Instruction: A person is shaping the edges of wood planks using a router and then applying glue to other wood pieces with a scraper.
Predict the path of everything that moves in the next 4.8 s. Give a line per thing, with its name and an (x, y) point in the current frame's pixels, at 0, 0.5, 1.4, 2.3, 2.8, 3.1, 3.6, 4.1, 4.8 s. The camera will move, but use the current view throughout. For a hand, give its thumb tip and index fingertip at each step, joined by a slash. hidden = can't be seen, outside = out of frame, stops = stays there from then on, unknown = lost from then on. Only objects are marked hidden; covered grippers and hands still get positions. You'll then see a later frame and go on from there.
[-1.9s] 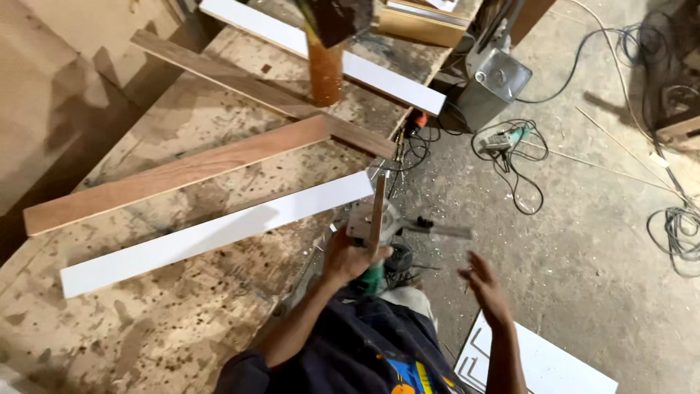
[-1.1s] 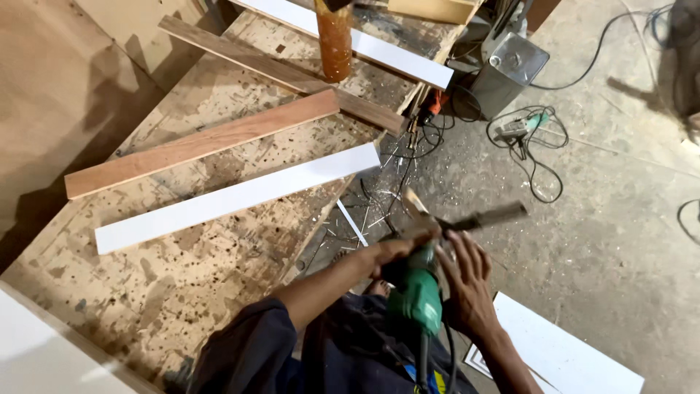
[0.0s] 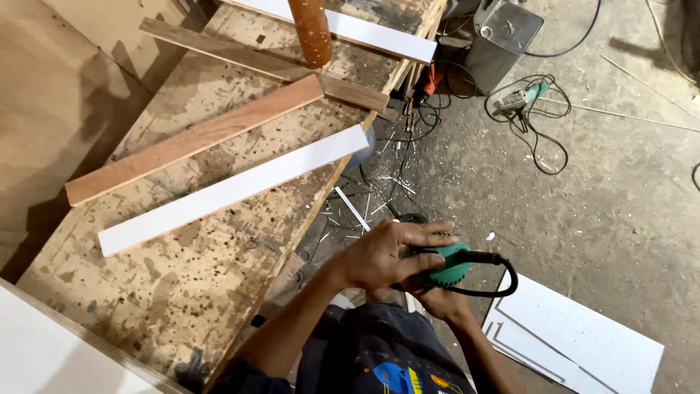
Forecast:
green trim router: (442, 263) (394, 253) (381, 257) (352, 246) (355, 232) (363, 236) (356, 211) (366, 201) (455, 285)
white laminated plywood plank: (237, 189) (237, 189) (209, 215) (217, 207) (219, 199) (217, 200) (211, 205) (203, 212) (199, 222)
left hand: (440, 259)/(456, 241) (386, 278)/(390, 227) (310, 242)/(307, 205) (309, 232)/(307, 208) (301, 211)/(307, 201) (305, 220)/(307, 202) (311, 234)/(308, 208) (314, 236)/(310, 204) (349, 217)/(343, 214)
right hand: (435, 295)/(446, 268) (366, 271)/(383, 248) (356, 250)/(376, 233) (325, 240)/(354, 222) (325, 229)/(355, 206) (334, 229)/(364, 209) (334, 203)/(345, 189) (334, 201)/(346, 206) (417, 259)/(441, 265)

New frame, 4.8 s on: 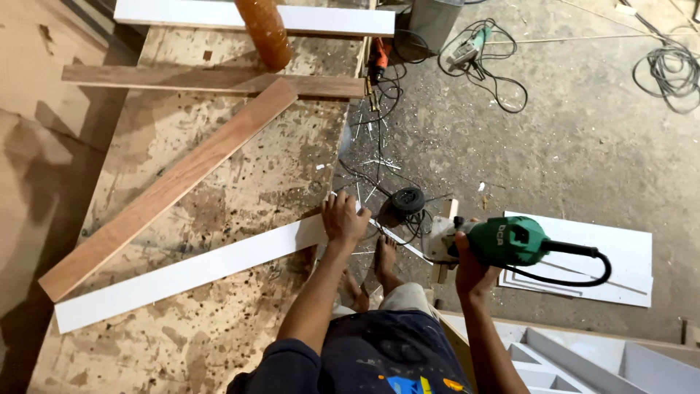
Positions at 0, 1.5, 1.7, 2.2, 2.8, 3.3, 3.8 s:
green trim router: (494, 241) (378, 226) (366, 216) (354, 217) (349, 197) (354, 189) (429, 236)
white laminated plywood plank: (213, 266) (228, 222) (226, 225) (220, 222) (215, 218) (188, 230) (173, 244)
left hand: (362, 209)/(354, 207) (324, 196)/(319, 202) (323, 200)/(319, 206) (312, 197)/(306, 208) (309, 196)/(308, 204) (311, 200)/(306, 210) (382, 235)/(368, 204)
right hand: (449, 229)/(473, 227) (353, 236)/(373, 207) (347, 229)/(366, 199) (338, 230)/(355, 202) (330, 214)/(350, 180) (329, 193)/(349, 167) (396, 244)/(422, 211)

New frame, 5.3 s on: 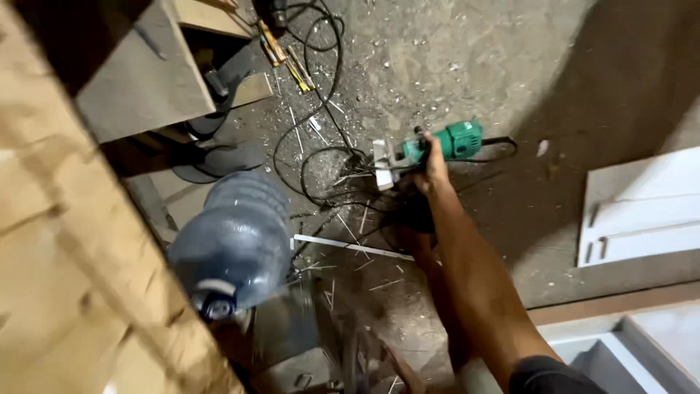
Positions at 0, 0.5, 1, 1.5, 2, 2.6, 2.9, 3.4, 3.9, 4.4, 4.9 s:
green trim router: (437, 148) (432, 158) (432, 203) (432, 203) hidden hidden hidden hidden hidden hidden hidden
right hand: (424, 130)/(417, 142) (427, 151)/(419, 161) (413, 327)/(407, 333) outside outside outside outside outside outside outside outside

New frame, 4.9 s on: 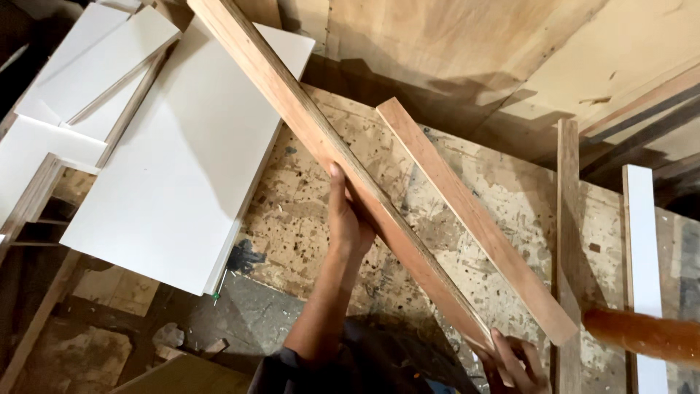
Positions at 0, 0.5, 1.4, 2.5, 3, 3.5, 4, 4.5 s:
white laminated plywood plank: (341, 170) (348, 163) (368, 275) (376, 280) (376, 279) (387, 273) (390, 266) (394, 267)
reddish plywood plank: (474, 219) (474, 219) (467, 209) (385, 272) (383, 274) (392, 268) (395, 260) (400, 261)
left hand: (338, 169)/(368, 167) (351, 165)/(372, 171) (370, 253)/(339, 249) (367, 251)/(341, 250) (361, 240)/(335, 244) (381, 268)/(366, 239) (398, 274)/(400, 256) (427, 283)/(420, 260)
right hand: (480, 355)/(489, 339) (471, 362)/(484, 330) (491, 271)/(523, 249) (454, 335)/(451, 322) (445, 343)/(450, 322) (452, 328)/(457, 311) (540, 300)/(564, 292) (554, 310)/(555, 299)

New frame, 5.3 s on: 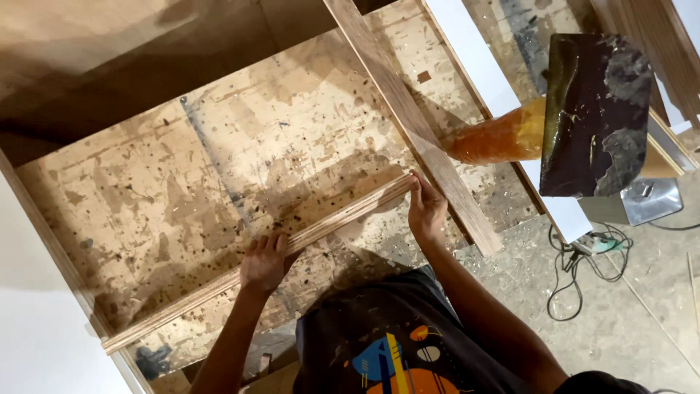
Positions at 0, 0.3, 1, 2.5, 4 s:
white laminated plywood plank: (268, 259) (267, 257) (276, 273) stops
reddish plywood plank: (265, 253) (264, 251) (270, 266) stops
bottle of amber glue: (503, 136) (503, 136) (483, 141) (217, 342) (176, 351)
flat dark glue scraper: (595, 115) (595, 115) (592, 121) outside outside
left hand: (298, 253)/(283, 240) (300, 251)/(283, 241) (501, 175)/(486, 114) outside/(219, 353) outside/(206, 346)
right hand: (414, 178)/(412, 172) (415, 177)/(414, 169) (647, 98)/(624, 100) outside outside

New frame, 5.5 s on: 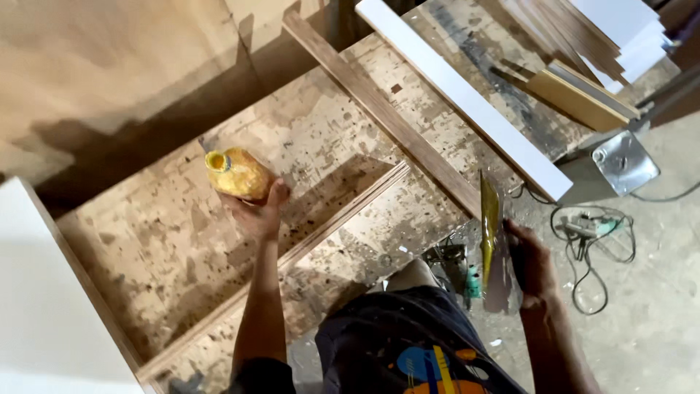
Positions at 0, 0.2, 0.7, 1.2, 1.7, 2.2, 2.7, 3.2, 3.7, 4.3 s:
flat dark glue scraper: (495, 243) (498, 219) (455, 195) (396, 200) (394, 203) (403, 191) (415, 182) (422, 175) (435, 185) (396, 195)
left hand: (283, 179)/(216, 185) (336, 213)/(292, 199) (350, 226)/(332, 224) (349, 229)/(335, 223) (351, 233)/(334, 224) (353, 223)/(335, 223) (352, 231)/(335, 226) (352, 230)/(335, 225) (352, 226)/(335, 225) (352, 224)/(334, 222)
right hand: (504, 224)/(494, 226) (517, 199)/(505, 202) (463, 194)/(450, 184) (410, 214)/(378, 208) (406, 219)/(376, 210) (415, 202)/(384, 198) (430, 199)/(396, 190) (436, 190)/(402, 183) (446, 196)/(413, 191) (407, 207)/(373, 204)

